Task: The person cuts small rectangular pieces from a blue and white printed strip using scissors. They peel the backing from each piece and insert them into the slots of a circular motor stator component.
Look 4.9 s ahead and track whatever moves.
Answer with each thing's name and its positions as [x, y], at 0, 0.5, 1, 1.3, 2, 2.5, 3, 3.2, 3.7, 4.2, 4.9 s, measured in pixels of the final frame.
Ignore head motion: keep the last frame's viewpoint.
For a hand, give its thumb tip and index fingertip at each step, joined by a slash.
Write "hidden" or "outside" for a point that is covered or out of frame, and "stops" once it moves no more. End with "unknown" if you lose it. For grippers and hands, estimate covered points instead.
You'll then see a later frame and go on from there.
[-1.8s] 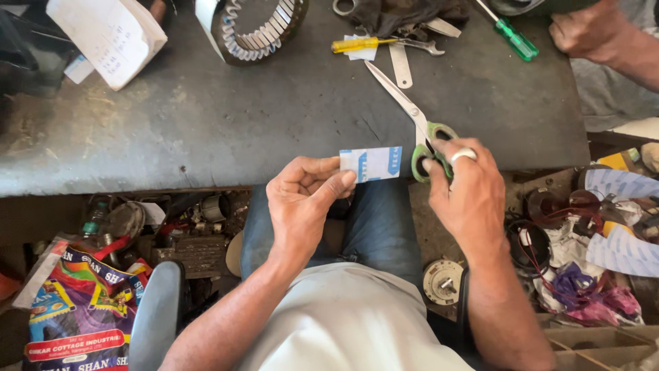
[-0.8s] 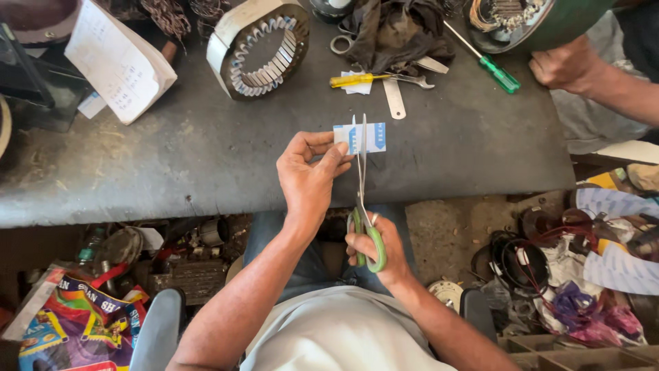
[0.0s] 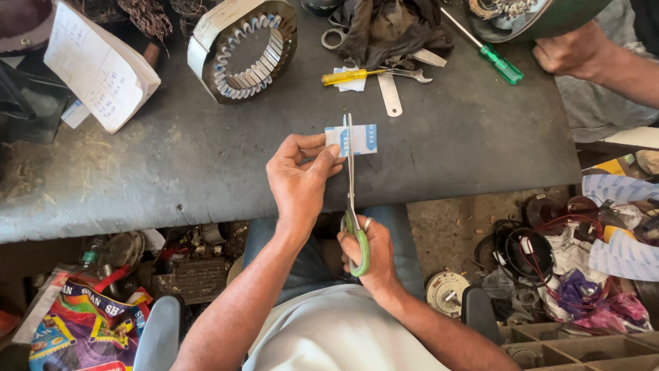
green-handled scissors: [351, 198] [352, 195] [392, 184] [474, 133] [466, 131] stops
blue and white printed strip: [350, 140] [349, 146] [337, 146] [336, 158] [295, 210] [297, 217] [356, 182] [356, 181] [356, 180] [355, 178] [360, 217]
left hand: [334, 146]/[328, 142] [336, 151]/[329, 145] [334, 152]/[322, 135] [332, 167]/[317, 149] [287, 220]/[277, 209] [291, 225]/[280, 214] [351, 185]/[343, 171] [350, 184]/[341, 172] [349, 183]/[341, 171] [348, 180]/[340, 170] [345, 226]/[334, 210]
right hand: [341, 236]/[342, 240] [343, 229]/[342, 233] [383, 231]/[405, 226] [462, 165]/[478, 140] [359, 107]/[355, 99] [366, 175]/[363, 127] [390, 155]/[393, 110] [382, 149]/[388, 108] [383, 146]/[398, 106] [371, 144]/[374, 115] [373, 219]/[374, 204]

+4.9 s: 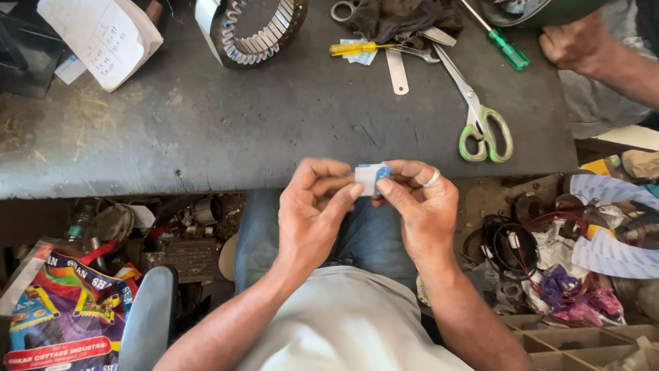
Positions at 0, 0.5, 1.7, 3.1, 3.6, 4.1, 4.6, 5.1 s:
green-handled scissors: [474, 106] [474, 106] [483, 145] [498, 249] [549, 230] [485, 118] [486, 112] [486, 112]
blue and white printed strip: [371, 179] [378, 187] [433, 156] [567, 217] [549, 207] [397, 176] [370, 160] [296, 144]
left hand: [357, 186]/[345, 171] [355, 197]/[357, 186] [417, 161]/[414, 150] [552, 215]/[551, 206] [535, 209]/[535, 199] [385, 180]/[387, 167] [358, 169]/[356, 151] [289, 145]/[287, 132]
right hand: [384, 183]/[386, 168] [389, 190]/[395, 176] [473, 179]/[492, 173] [456, 268]/[461, 268] [502, 236]/[518, 240] [479, 130]/[493, 108] [377, 164]/[377, 154] [355, 72]/[348, 64]

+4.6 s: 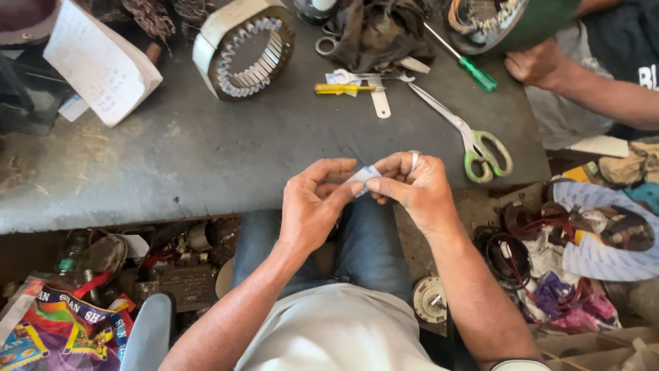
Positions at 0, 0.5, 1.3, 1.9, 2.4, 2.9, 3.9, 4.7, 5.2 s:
green-handled scissors: [465, 132] [465, 132] [471, 133] [444, 109] [451, 106] stops
blue and white printed strip: [364, 179] [296, 167] [392, 113] stops
small whitish paper piece: hidden hidden hidden hidden hidden [375, 74] [346, 221] [364, 249] [377, 227]
yellow screwdriver: [342, 89] [342, 85] [332, 80] [361, 75] [398, 89] stops
left hand: [354, 188]/[352, 172] [290, 169]/[288, 157] [387, 102]/[386, 90] [327, 74]/[336, 64] [368, 66]/[371, 61] [368, 86]/[368, 74] [350, 224]/[350, 211] [369, 245]/[367, 239] [372, 233]/[369, 214]
right hand: [371, 183]/[370, 173] [347, 101]/[340, 94] [441, 145]/[447, 138] [450, 116]/[441, 102] [544, 115]/[554, 102] [526, 172]/[532, 154] [360, 232]/[370, 209] [378, 246]/[379, 243] [408, 237]/[415, 201]

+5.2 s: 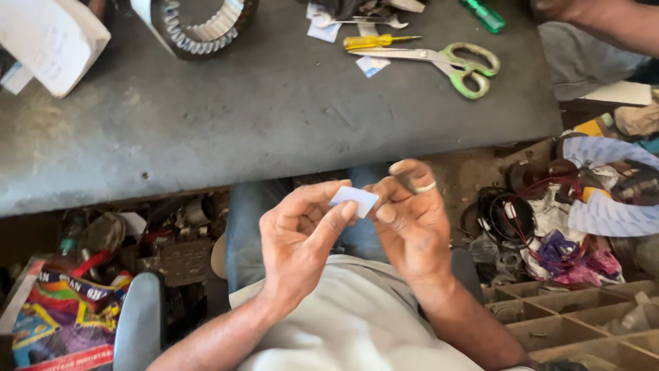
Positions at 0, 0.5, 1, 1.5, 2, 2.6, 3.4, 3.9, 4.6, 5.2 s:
small whitish paper piece: [354, 200] [376, 207] [386, 197] [374, 194] [357, 180] [334, 185] [292, 163] [302, 172] [308, 168] [325, 179]
left hand: [349, 207]/[345, 186] [364, 211]/[362, 197] [364, 205]/[360, 191] [357, 203]/[356, 189] [346, 187]/[344, 175] [339, 185]/[338, 174] [299, 164]/[298, 143] [304, 169]/[300, 158] [314, 173]/[306, 149] [327, 182]/[325, 170]
right hand: [387, 210]/[396, 169] [382, 209]/[402, 155] [388, 201]/[415, 158] [378, 197]/[406, 153] [370, 193]/[386, 148] [348, 181]/[348, 155] [334, 163]/[328, 156] [333, 167]/[333, 161] [340, 171]/[354, 121] [346, 177]/[374, 140]

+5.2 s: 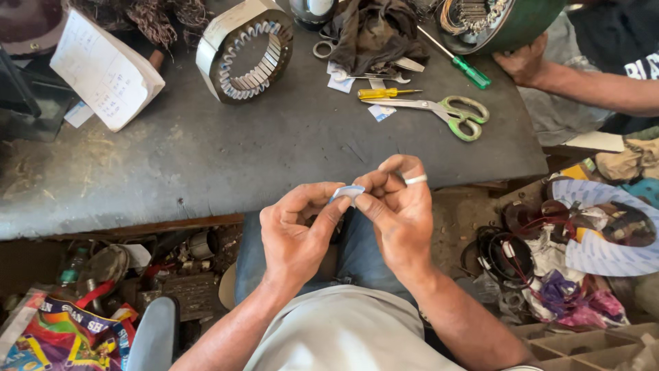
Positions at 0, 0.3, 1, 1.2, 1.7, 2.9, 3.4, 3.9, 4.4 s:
small whitish paper piece: [348, 193] [349, 194] [346, 169] [345, 163] [326, 105] [323, 110] stops
small whitish paper piece: [341, 83] [341, 83] [341, 83] [341, 83] [345, 77] [357, 180] [371, 182] [363, 184] [364, 189]
left hand: [344, 199]/[343, 189] [344, 199]/[343, 189] [344, 177]/[340, 170] [343, 173]/[332, 155] [312, 99]/[303, 84] [357, 182]/[353, 169] [358, 188]/[358, 173] [355, 189]/[351, 175] [356, 196]/[354, 187]
right hand: [360, 195]/[384, 165] [360, 190]/[383, 161] [358, 180]/[385, 140] [356, 172]/[368, 145] [355, 92]/[356, 83] [372, 183]/[369, 178] [375, 179]/[376, 171] [376, 192]/[389, 149] [372, 194]/[393, 159]

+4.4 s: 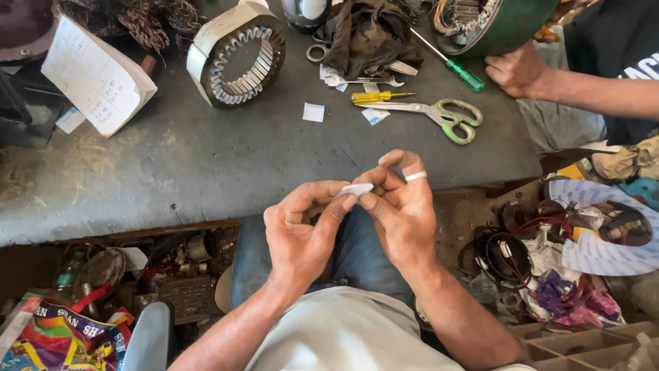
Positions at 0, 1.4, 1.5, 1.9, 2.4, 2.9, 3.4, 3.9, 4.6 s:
small whitish paper piece: [355, 191] [350, 172] [347, 179] [338, 175] [347, 192] [351, 193] [351, 194] [358, 194] [346, 189]
left hand: [347, 197]/[345, 188] [345, 183]/[343, 175] [342, 184]/[343, 174] [338, 183]/[332, 163] [344, 197]/[342, 184] [344, 201]/[344, 184] [345, 201]/[342, 189] [347, 202]/[344, 191] [337, 198]/[335, 187]
right hand: [363, 195]/[384, 160] [354, 181]/[381, 149] [356, 180]/[370, 148] [346, 186]/[350, 177] [361, 197]/[360, 191] [368, 191]/[369, 179] [367, 200]/[384, 154] [366, 197]/[393, 159] [356, 188]/[383, 153]

